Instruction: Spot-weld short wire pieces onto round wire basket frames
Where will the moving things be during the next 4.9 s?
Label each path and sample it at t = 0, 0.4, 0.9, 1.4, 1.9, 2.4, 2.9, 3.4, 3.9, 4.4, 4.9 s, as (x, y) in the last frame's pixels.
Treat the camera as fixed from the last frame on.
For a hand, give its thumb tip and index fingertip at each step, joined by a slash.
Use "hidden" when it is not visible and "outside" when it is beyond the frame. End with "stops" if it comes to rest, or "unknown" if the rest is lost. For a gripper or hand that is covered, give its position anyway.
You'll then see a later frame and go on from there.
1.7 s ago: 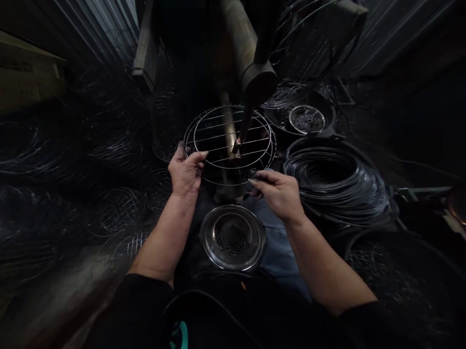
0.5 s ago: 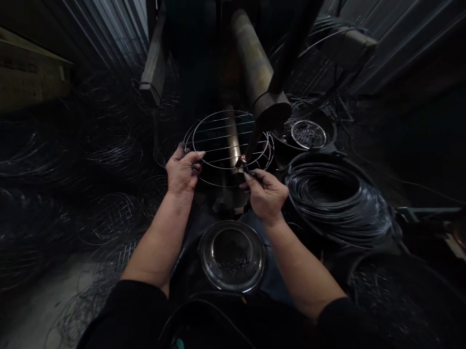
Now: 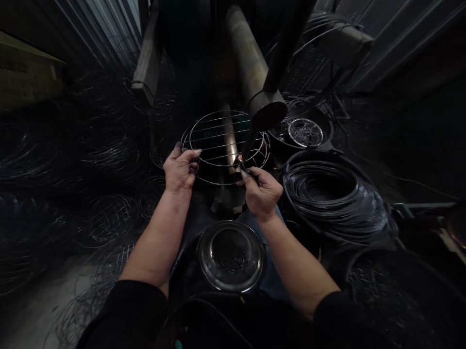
round wire basket frame: (225, 145) (224, 146) (221, 148) (220, 150) (220, 155) (221, 151) (220, 146) (224, 145) (226, 142) (224, 146) (222, 149)
left hand: (200, 150)/(188, 143) (201, 151)/(186, 146) (192, 140)/(182, 132) (187, 144)/(176, 138) (192, 164)/(178, 158) (197, 160)/(185, 157) (195, 153)/(182, 152) (200, 151)/(187, 144) (199, 148)/(184, 139) (202, 148)/(189, 146) (198, 149)/(185, 135)

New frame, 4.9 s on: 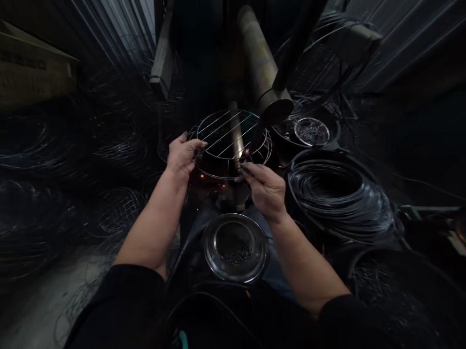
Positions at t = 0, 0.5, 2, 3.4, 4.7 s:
left hand: (207, 142)/(194, 128) (208, 148)/(192, 134) (212, 141)/(195, 131) (198, 141)/(188, 137) (196, 145)/(186, 142)
right hand: (244, 173)/(241, 166) (244, 173)/(243, 169) (247, 165)/(247, 162) (232, 260)/(230, 261) (285, 223)/(284, 219)

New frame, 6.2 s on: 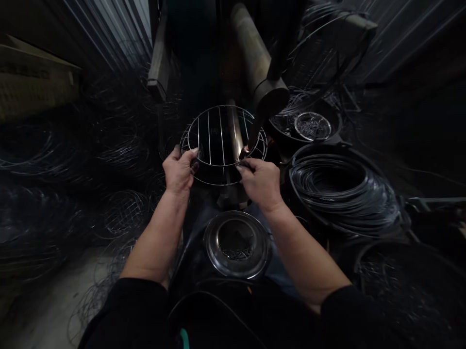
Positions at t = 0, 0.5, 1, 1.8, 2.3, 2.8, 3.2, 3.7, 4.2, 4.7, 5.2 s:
round wire basket frame: (224, 142) (226, 140) (227, 135) (229, 138) (231, 138) (229, 142) (226, 142) (231, 138) (231, 135) (231, 135) (234, 139)
left hand: (199, 148)/(189, 145) (202, 144)/(192, 139) (204, 141)/(194, 133) (205, 139)/(192, 132) (206, 139)/(194, 138) (206, 139)/(192, 130) (202, 143)/(191, 133) (208, 145)/(195, 132) (208, 141)/(193, 128) (209, 139)/(193, 129) (209, 141)/(193, 133)

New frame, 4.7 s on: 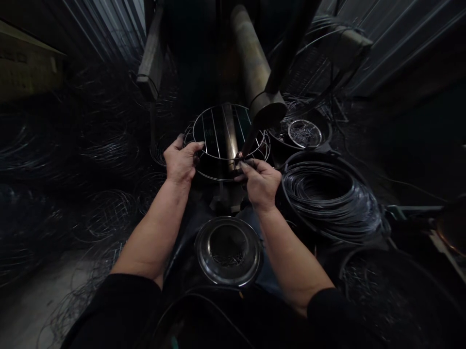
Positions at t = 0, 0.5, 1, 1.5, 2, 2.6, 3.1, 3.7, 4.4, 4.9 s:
round wire basket frame: (226, 140) (229, 143) (230, 145) (222, 150) (224, 149) (226, 147) (227, 141) stops
left hand: (203, 143)/(186, 130) (203, 144)/(186, 135) (199, 134)/(192, 132) (194, 153)/(182, 143) (201, 155)/(187, 143) (200, 154)/(184, 142) (203, 147)/(190, 136) (203, 142)/(189, 131) (204, 141)/(185, 129) (207, 143)/(190, 130)
right hand: (243, 162)/(242, 164) (242, 169)/(240, 165) (258, 175)/(253, 172) (243, 191)/(244, 186) (237, 180)/(233, 178) (240, 175)/(237, 172) (243, 170)/(242, 169) (243, 164)/(242, 165) (240, 170)/(239, 168) (241, 172)/(242, 171)

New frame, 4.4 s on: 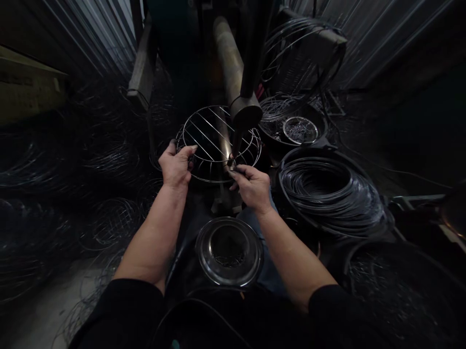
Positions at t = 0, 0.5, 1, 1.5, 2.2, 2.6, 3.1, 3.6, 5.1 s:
right hand: (231, 170)/(231, 169) (233, 173)/(234, 171) (238, 182)/(238, 177) (232, 177)/(229, 175) (234, 170)/(233, 168) (235, 169)/(233, 168) (235, 166)/(233, 165) (234, 170)/(232, 169) (240, 245)/(234, 244)

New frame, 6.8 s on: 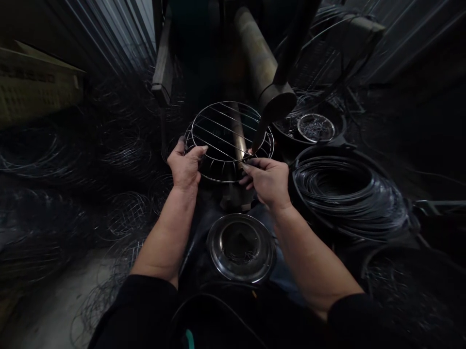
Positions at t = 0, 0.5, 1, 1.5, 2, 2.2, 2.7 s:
round wire basket frame: (229, 140) (235, 138) (238, 134) (238, 137) (238, 137) (239, 138) (236, 171)
left hand: (207, 146)/(190, 130) (212, 145)/(193, 128) (214, 140)/(197, 126) (214, 140)/(197, 129) (215, 140)/(202, 128) (216, 141)/(206, 133) (204, 181)/(192, 161)
right hand: (243, 162)/(242, 164) (251, 167)/(249, 165) (253, 162)/(252, 162) (250, 166)/(248, 164) (250, 167)/(249, 166) (250, 167)/(248, 167) (299, 208)/(303, 199)

